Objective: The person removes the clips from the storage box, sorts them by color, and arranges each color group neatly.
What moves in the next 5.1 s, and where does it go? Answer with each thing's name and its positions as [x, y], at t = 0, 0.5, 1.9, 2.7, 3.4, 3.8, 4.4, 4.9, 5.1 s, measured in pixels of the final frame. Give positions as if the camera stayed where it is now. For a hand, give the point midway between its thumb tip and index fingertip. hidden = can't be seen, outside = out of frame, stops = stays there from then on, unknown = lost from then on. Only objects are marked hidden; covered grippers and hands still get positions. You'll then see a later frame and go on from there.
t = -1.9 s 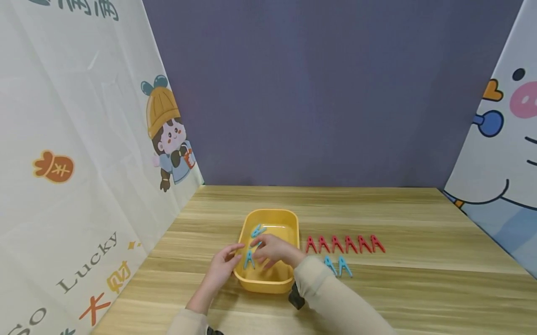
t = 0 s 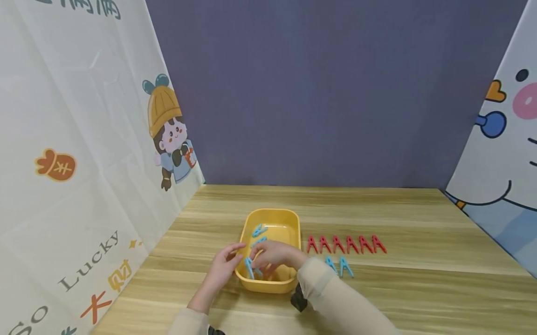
blue plastic clip: [250, 267] [258, 258] [292, 239] [328, 231] [344, 235] [350, 238] [359, 243] [361, 250] [362, 253]
right hand: [253, 267] [259, 257] [294, 237] [327, 226] [345, 230] [351, 233] [360, 239] [363, 247] [362, 250]

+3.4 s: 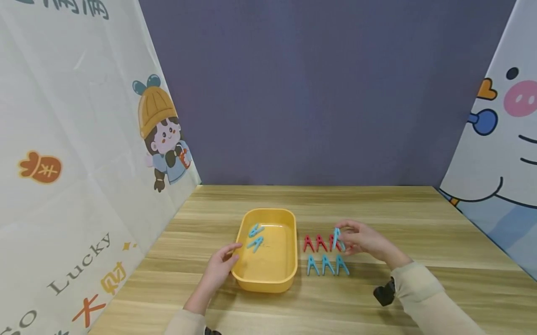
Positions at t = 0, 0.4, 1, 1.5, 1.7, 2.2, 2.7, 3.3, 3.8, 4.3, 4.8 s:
blue plastic clip: [338, 239] [344, 242] [353, 248] [355, 254] [356, 257] [355, 262] stops
right hand: [339, 234] [346, 236] [355, 243] [358, 251] [357, 254] [357, 260] [356, 261] [358, 260] [350, 242] [317, 232] [285, 230]

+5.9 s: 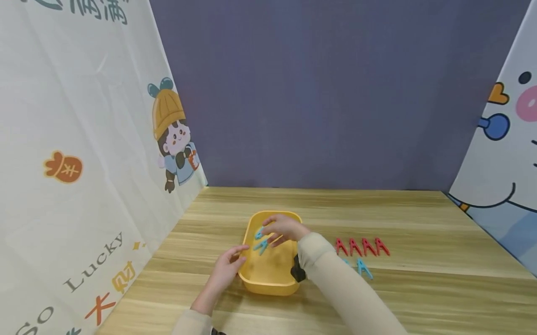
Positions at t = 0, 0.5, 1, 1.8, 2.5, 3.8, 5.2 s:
blue plastic clip: [262, 246] [262, 246] [262, 248] [255, 258] [251, 254] [267, 226] [302, 225]
right hand: [264, 231] [262, 237] [266, 247] [252, 253] [253, 254] [267, 231] [300, 218]

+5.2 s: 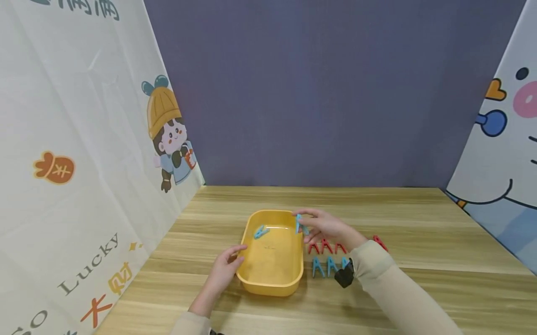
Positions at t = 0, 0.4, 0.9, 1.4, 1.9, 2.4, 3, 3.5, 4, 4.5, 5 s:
blue plastic clip: [300, 224] [314, 222] [326, 224] [339, 227] [348, 229] [357, 232] [367, 240] [374, 248] [378, 259] [378, 263] [378, 265]
right hand: [298, 217] [312, 216] [326, 219] [339, 220] [350, 223] [359, 227] [369, 235] [376, 243] [379, 252] [378, 257] [377, 260]

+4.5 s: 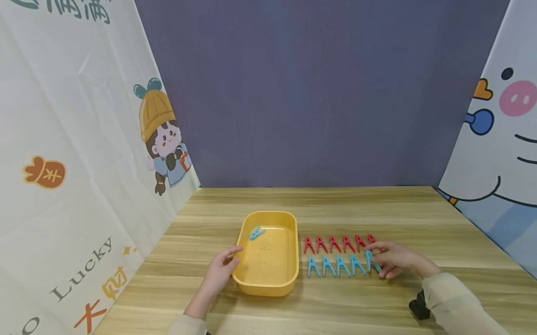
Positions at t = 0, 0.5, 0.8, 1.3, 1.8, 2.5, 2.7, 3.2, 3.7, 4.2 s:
right hand: [372, 255] [371, 258] [372, 259] [371, 259] [374, 256] [362, 233] [356, 226] [335, 208] [303, 205] [278, 211]

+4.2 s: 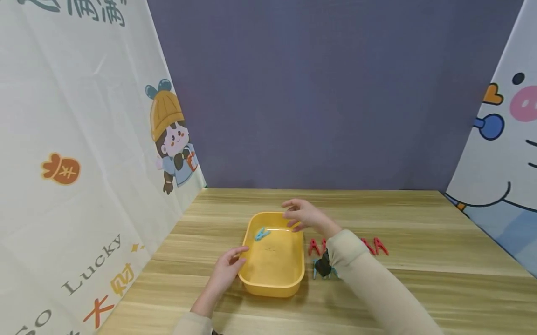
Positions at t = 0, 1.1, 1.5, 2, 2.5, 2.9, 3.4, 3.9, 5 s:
blue plastic clip: [263, 234] [263, 234] [263, 234] [263, 234] [258, 238] [255, 243] [252, 246] [253, 240] [257, 229]
right hand: [285, 212] [261, 223] [259, 225] [258, 230] [259, 232] [252, 237] [251, 239] [252, 238] [259, 226]

